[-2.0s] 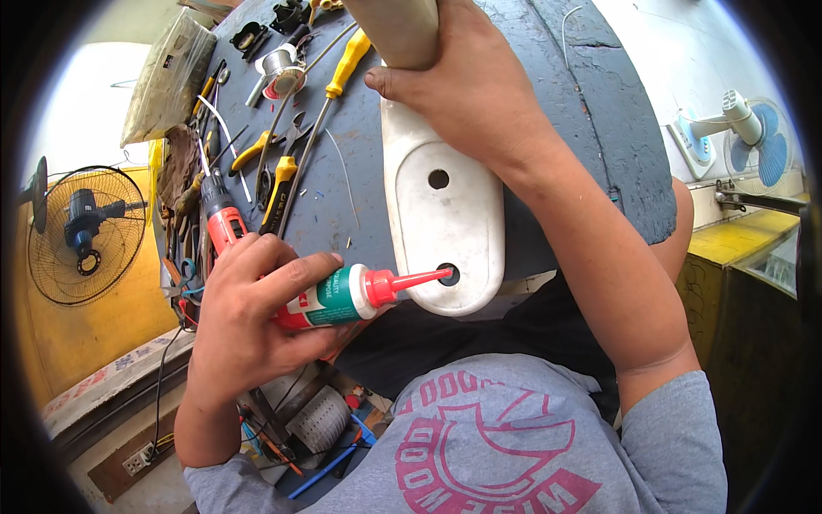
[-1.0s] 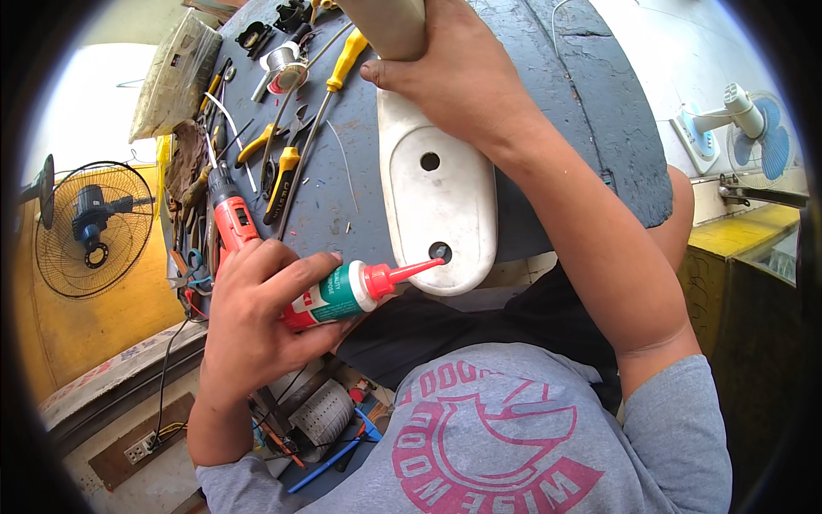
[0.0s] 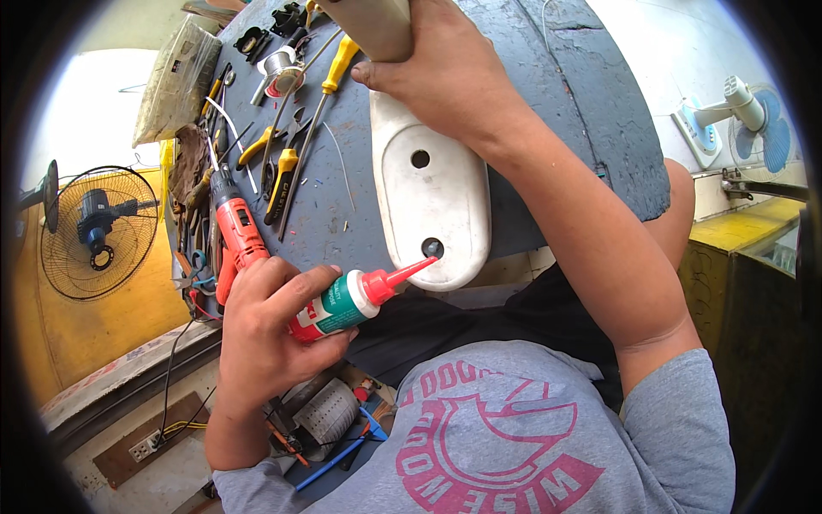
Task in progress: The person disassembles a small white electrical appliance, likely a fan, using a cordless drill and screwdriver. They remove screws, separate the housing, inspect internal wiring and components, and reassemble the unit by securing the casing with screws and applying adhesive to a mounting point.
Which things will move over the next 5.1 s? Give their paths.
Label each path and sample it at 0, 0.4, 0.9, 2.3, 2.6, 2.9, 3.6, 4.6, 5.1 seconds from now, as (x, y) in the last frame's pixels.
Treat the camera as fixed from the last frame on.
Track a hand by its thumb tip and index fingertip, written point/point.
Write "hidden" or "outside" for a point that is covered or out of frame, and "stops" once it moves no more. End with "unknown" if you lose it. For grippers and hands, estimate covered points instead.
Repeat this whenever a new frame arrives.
red and green squeeze bottle: (340, 303) (336, 308) (355, 312) (244, 284) (119, 247) (162, 230) (168, 251) stops
yellow-handled cutting pliers: (276, 152) (276, 152) (276, 152) (276, 152) (276, 152) (276, 152) (276, 152) (129, 168) (301, 237)
white fan stand with motor: (414, 103) (412, 102) (406, 100) (414, 93) (436, 77) (439, 62) (444, 64) (429, 75) (421, 82)
left hand: (339, 332)/(330, 277) (340, 336)/(325, 281) (364, 345)/(346, 292) (269, 305)/(227, 264) (130, 234)/(119, 240) (167, 225)/(159, 232) (174, 238)/(162, 245) (119, 210)/(133, 205) (288, 286)/(294, 244)
right hand: (371, 57)/(405, 1) (364, 57)/outside (370, 55)/outside (388, 53)/outside (385, 56)/outside (397, 55)/outside (395, 57)/outside (383, 63)/outside (376, 55)/outside

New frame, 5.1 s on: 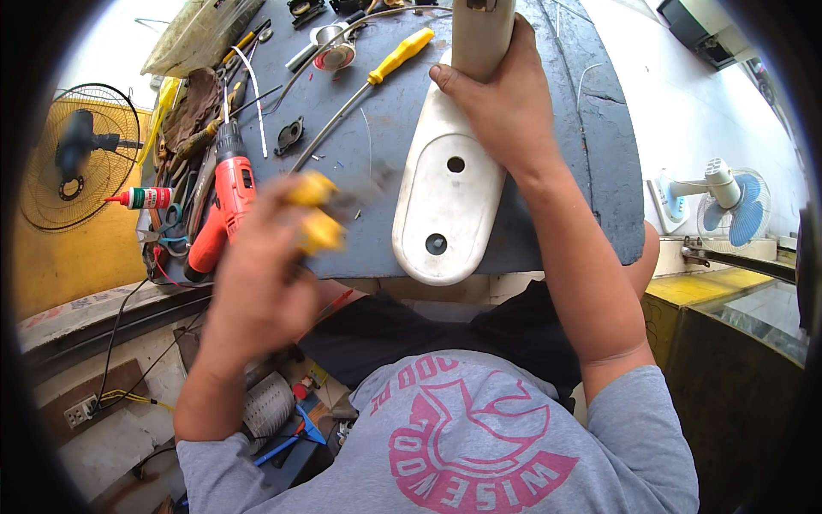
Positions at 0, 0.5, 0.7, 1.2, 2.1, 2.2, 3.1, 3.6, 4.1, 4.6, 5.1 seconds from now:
yellow-handled cutting pliers: (321, 212) (365, 263) (366, 254) (377, 213) (436, 177) (411, 170) (381, 283) (356, 265) (385, 293) (401, 296) (363, 273)
white fan stand with motor: (467, 103) (465, 106) (464, 107) (465, 107) (468, 92) (466, 99) (471, 86) stops
left hand: (285, 261)/(307, 219) (332, 292)/(351, 259) (335, 278)/(349, 257) (347, 215)/(351, 208) (408, 148)/(421, 154) (383, 152)/(402, 154) (371, 326)/(363, 298) (335, 296)/(334, 282) (388, 358)/(359, 322) (420, 367)/(367, 341) (340, 331)/(333, 295)
right hand: (440, 66)/(490, 19) (446, 62)/(487, 16) (448, 62)/(488, 17) (444, 66)/(488, 19) (431, 72)/(473, 26) (429, 73)/(477, 25) (439, 63)/(507, 19) (436, 66)/(498, 21) (435, 66)/(499, 20) (433, 63)/(504, 16) (435, 63)/(496, 21)

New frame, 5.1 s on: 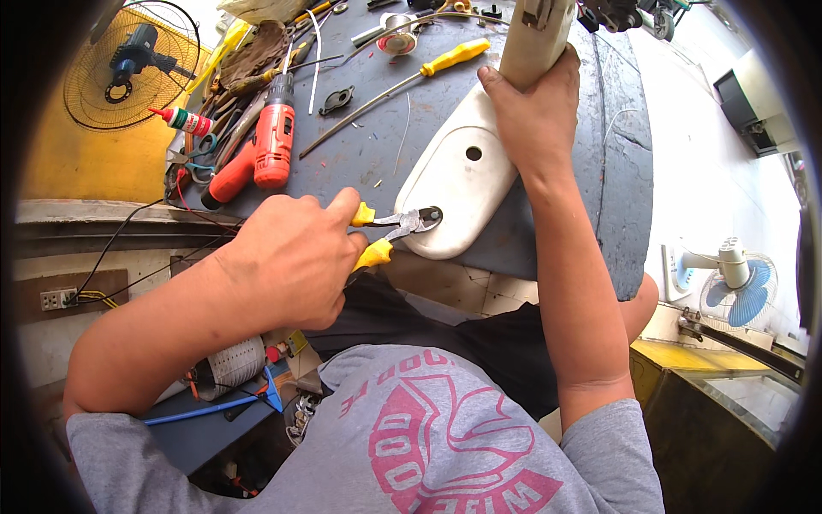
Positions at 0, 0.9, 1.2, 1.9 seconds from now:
yellow-handled cutting pliers: (367, 235) (361, 138) stops
white fan stand with motor: (507, 100) (521, 105) (490, 115) (453, 103)
left hand: (330, 285)/(333, 252) (397, 200)/(387, 164) (397, 276)/(391, 247) (368, 292)/(349, 257)
right hand: (484, 70)/(548, 47) (491, 97)/(530, 54) (485, 117)/(494, 87) (460, 91)/(468, 98)

